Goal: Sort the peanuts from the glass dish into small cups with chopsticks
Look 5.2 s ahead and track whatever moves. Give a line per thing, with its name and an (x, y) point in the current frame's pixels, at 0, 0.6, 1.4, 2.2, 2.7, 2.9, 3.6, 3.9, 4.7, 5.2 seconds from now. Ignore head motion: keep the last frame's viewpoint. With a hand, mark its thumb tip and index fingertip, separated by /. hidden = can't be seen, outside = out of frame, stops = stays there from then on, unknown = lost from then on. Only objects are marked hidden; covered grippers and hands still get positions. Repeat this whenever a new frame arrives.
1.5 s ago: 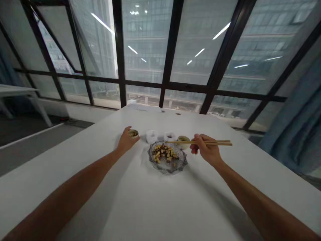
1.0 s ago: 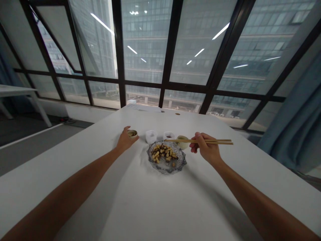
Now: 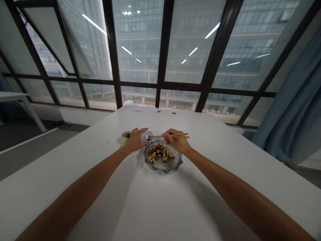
wooden chopsticks: (171, 136) (171, 136) (187, 138) (189, 145) (193, 150) (194, 151) (194, 153) (195, 170) (198, 151) (203, 146)
left hand: (148, 142)/(148, 130) (149, 141)/(149, 132) (143, 139)/(141, 133) (134, 136)/(129, 128) (134, 137)/(126, 128) (135, 137)/(124, 130) (135, 138)/(127, 132) (135, 141)/(129, 132) (149, 136)/(146, 127) (168, 140)/(166, 127)
right hand: (163, 133)/(165, 138) (160, 134)/(164, 141) (178, 132)/(182, 141) (177, 142)/(182, 149) (191, 142)/(192, 150) (192, 145)/(192, 152) (191, 146)/(192, 154) (180, 163)/(183, 168) (196, 144)/(195, 152) (203, 139)/(201, 146)

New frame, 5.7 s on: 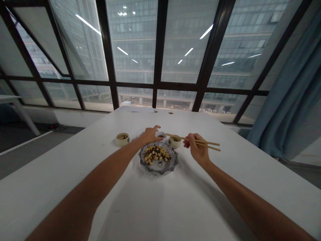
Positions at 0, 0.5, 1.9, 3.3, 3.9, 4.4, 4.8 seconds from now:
wooden chopsticks: (193, 141) (188, 145) (184, 153) (186, 153) (191, 163) (188, 155) (190, 153)
left hand: (162, 140)/(161, 129) (143, 136)/(142, 132) (128, 138)/(126, 134) (129, 140)/(120, 133) (131, 143)/(123, 133) (127, 139)/(118, 133) (145, 140)/(142, 129)
right hand: (189, 134)/(187, 140) (177, 141)/(181, 148) (170, 148)/(175, 154) (183, 144)/(185, 153) (179, 154)/(182, 161) (184, 147)/(185, 156) (185, 145)/(186, 154)

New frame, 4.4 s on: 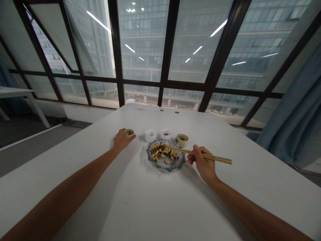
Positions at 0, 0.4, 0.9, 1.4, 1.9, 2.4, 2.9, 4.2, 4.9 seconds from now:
wooden chopsticks: (198, 155) (200, 152) (178, 141) (195, 137) (198, 140) (194, 143) (193, 146) (192, 150) (198, 148)
left hand: (134, 135)/(125, 129) (152, 137)/(150, 127) (151, 141)/(152, 128) (151, 138)/(149, 129) (144, 138)/(142, 131) (136, 135)/(134, 132) (133, 134)/(132, 130) (134, 136)/(127, 128) (134, 136)/(127, 129)
right hand: (194, 146)/(194, 155) (195, 144)/(195, 153) (168, 137)/(171, 142) (183, 131)/(184, 143) (184, 136)/(188, 145) (181, 140)/(186, 149) (179, 142)/(185, 151) (177, 145)/(184, 155) (190, 140)/(189, 149)

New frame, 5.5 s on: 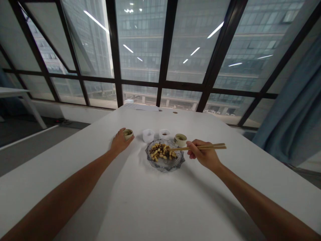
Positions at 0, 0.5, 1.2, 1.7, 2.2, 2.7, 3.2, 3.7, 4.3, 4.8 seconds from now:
wooden chopsticks: (196, 148) (196, 147) (198, 154) (201, 148) (204, 145) (204, 142) (200, 135) (193, 143) (187, 147) (193, 147)
left hand: (133, 136)/(126, 129) (133, 137)/(126, 128) (134, 139)/(128, 128) (146, 135)/(142, 124) (148, 137)/(149, 125) (165, 138)/(167, 125) (165, 137)/(165, 126) (150, 132)/(149, 128) (136, 132)/(135, 129) (131, 132)/(129, 129)
right hand: (186, 142)/(189, 151) (195, 138)/(192, 145) (188, 146)/(186, 153) (193, 140)/(191, 148) (198, 136)/(195, 143) (199, 133)/(196, 141) (193, 127)/(188, 136) (179, 139)/(184, 149) (172, 144)/(182, 154) (178, 146)/(184, 153)

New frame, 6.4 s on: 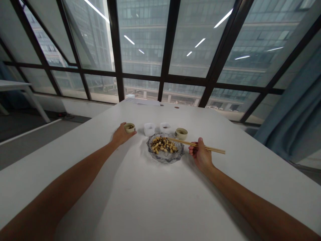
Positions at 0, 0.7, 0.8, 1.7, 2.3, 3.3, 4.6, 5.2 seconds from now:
wooden chopsticks: (196, 145) (194, 146) (194, 146) (206, 151) (195, 134) (179, 137) (197, 139) (196, 147)
left hand: (135, 132)/(127, 124) (135, 135)/(130, 123) (135, 135)/(131, 123) (136, 134)/(129, 122) (150, 134)/(149, 121) (149, 133)/(149, 124) (137, 132)/(131, 123) (134, 130)/(123, 123)
right hand: (200, 136)/(193, 144) (199, 135)/(192, 144) (198, 135)/(192, 144) (201, 141)/(192, 145) (193, 125)/(186, 133) (169, 132)/(174, 141) (197, 130)/(191, 138) (197, 138)/(189, 144)

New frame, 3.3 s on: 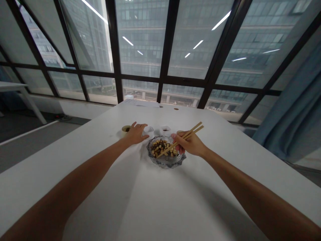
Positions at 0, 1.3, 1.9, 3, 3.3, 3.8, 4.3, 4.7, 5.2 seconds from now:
wooden chopsticks: (180, 141) (198, 142) (197, 151) (195, 152) (196, 148) (185, 166) (194, 170) (193, 164) (200, 157)
pale green ceramic cup: (126, 130) (130, 131) (128, 130) (126, 132) (125, 133) (128, 133) (134, 132) (130, 132) (129, 133)
left hand: (148, 136)/(148, 127) (136, 135)/(130, 125) (134, 133)/(122, 125) (133, 135)/(124, 129) (131, 135)/(123, 129) (135, 136)/(127, 129) (137, 139)/(132, 126) (137, 137)/(128, 129) (136, 136)/(127, 130)
right hand: (170, 136)/(175, 145) (198, 134)/(191, 142) (198, 141)/(190, 148) (192, 145)/(185, 150) (197, 139)/(187, 146) (179, 169)/(177, 164) (177, 161)/(176, 159) (183, 157)/(180, 159) (198, 148)/(190, 152)

